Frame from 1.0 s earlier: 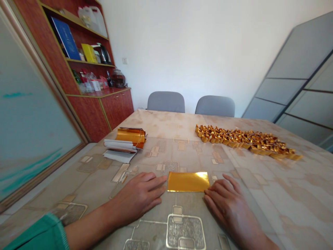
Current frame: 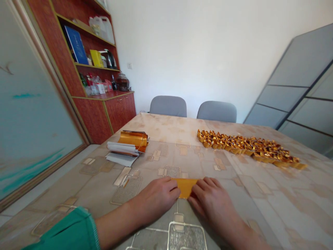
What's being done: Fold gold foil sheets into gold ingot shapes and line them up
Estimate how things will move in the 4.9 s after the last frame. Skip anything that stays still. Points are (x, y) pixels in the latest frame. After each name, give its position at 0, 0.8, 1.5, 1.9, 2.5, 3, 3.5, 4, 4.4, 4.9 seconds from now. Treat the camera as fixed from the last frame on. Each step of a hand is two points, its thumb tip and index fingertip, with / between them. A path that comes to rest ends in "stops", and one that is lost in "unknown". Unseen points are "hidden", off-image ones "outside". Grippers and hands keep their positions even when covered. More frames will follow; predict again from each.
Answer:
gold foil sheet: (187, 188) (187, 187) (187, 190) (183, 187) (184, 189) (183, 189) (185, 187) (185, 190) (184, 190) (187, 204)
left hand: (178, 194)/(177, 198) (175, 190)/(174, 195) (176, 197)/(173, 201) (176, 192)/(178, 185) (177, 187)/(179, 185) (174, 187)/(177, 182) (180, 203)/(186, 194) (178, 212)/(189, 200) (179, 208)/(188, 200) (177, 197)/(180, 196)
right hand: (191, 195)/(193, 198) (186, 196)/(186, 203) (182, 199)/(184, 207) (186, 192)/(188, 200) (186, 188)/(189, 198) (188, 189)/(188, 193) (187, 188)/(188, 192) (191, 194)/(188, 191) (190, 193)/(185, 185) (187, 190)/(181, 188)

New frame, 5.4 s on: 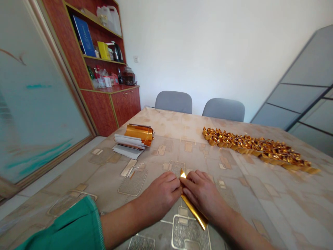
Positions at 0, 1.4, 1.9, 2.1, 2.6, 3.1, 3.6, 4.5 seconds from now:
gold foil sheet: (190, 203) (181, 185) (176, 186) (174, 187) (175, 184) (174, 185) (176, 185) (179, 184)
left hand: (184, 195)/(180, 195) (178, 202)/(177, 202) (173, 197)/(173, 191) (168, 210)/(167, 196) (165, 189)/(163, 191) (163, 189)/(161, 190) (172, 198)/(179, 194) (164, 200)/(170, 197)
right hand: (183, 188)/(182, 187) (186, 185)/(184, 186) (183, 197)/(179, 194) (179, 197)/(178, 200) (180, 187)/(182, 195) (181, 187)/(181, 191) (178, 189)/(178, 188) (187, 206)/(180, 205)

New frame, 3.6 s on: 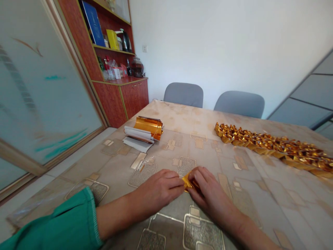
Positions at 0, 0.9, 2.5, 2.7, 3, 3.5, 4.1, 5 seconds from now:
gold foil sheet: (187, 182) (190, 182) (197, 193) (196, 198) (194, 194) (191, 191) stops
left hand: (183, 196)/(190, 192) (174, 197)/(181, 194) (195, 191)/(189, 193) (189, 199)/(193, 201) (179, 206)/(196, 203) (179, 204)/(191, 204) (180, 204)/(188, 205) (179, 206)/(197, 199)
right hand: (189, 186)/(189, 186) (200, 206)/(191, 204) (205, 198)/(204, 204) (202, 202)/(201, 207) (202, 200)/(196, 201) (195, 185)/(195, 189) (195, 185)/(196, 189) (194, 185)/(194, 186)

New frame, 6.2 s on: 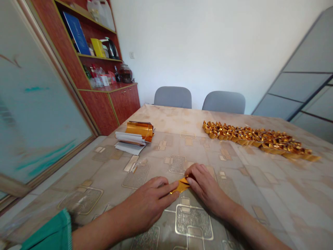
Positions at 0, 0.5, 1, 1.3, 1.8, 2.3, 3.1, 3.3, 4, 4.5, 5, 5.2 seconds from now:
gold foil sheet: (182, 185) (180, 184) (184, 179) (186, 178) (189, 179) (188, 178) (189, 181) (187, 172) stops
left hand: (165, 204)/(182, 195) (180, 186)/(177, 181) (182, 185)/(184, 181) (181, 176)/(181, 181) (184, 177)/(183, 181) (183, 175)/(186, 178) (186, 179)/(187, 178) (184, 170)/(183, 175) (187, 187)/(189, 175) (183, 186)/(187, 172) (184, 174)/(182, 171) (183, 173)/(182, 173)
right hand: (187, 180)/(186, 182) (188, 180)/(185, 180) (188, 178)/(188, 180) (188, 173)/(190, 178) (189, 178)/(189, 178) (192, 175)/(195, 184) (192, 180)/(193, 185) (197, 166)/(194, 165) (189, 181)/(186, 180) (194, 169)/(193, 180) (196, 168)/(196, 178) (191, 178)/(189, 169)

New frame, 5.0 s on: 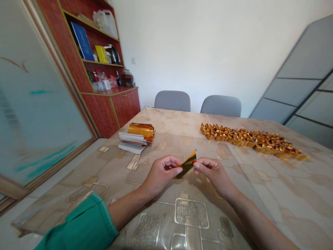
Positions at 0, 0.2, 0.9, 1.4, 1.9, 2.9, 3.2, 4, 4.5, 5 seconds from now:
gold foil sheet: (187, 166) (187, 167) (186, 173) (179, 168) (179, 165) (180, 166) (178, 166) (177, 166) (178, 167) (177, 163)
left hand: (183, 169)/(181, 167) (182, 169)/(181, 169) (185, 169)/(186, 172) (182, 166)/(180, 165) (182, 166)/(180, 164) (187, 173)/(185, 172) (185, 171)/(183, 168) (185, 171)/(184, 167) (186, 173)/(184, 171) (184, 170)/(184, 164)
right hand: (194, 164)/(194, 173) (190, 173)/(187, 164) (187, 179)/(182, 178) (188, 179)/(181, 177) (188, 176)/(187, 176) (185, 174)/(188, 179) (185, 173)/(188, 176) (185, 174)/(188, 169) (182, 175)/(189, 176) (190, 169)/(189, 171)

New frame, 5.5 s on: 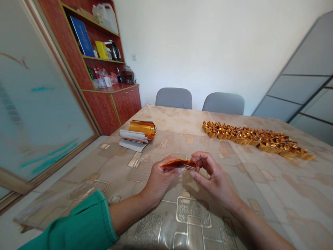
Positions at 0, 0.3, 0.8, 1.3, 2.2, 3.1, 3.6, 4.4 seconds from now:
gold foil sheet: (180, 165) (183, 168) (182, 165) (180, 163) (180, 163) (181, 162) (181, 163) (188, 159)
left hand: (185, 169)/(184, 163) (189, 173)/(188, 167) (188, 171)/(187, 168) (185, 168)/(184, 166) (186, 167)/(180, 161) (186, 167)/(179, 164) (187, 168)/(177, 168) (186, 168)/(190, 167)
right hand: (191, 172)/(192, 159) (191, 170)/(193, 169) (183, 175)/(189, 178) (184, 171)/(189, 175) (183, 174)/(184, 176) (186, 172)/(190, 178) (184, 172)/(189, 178) (187, 171)/(191, 175)

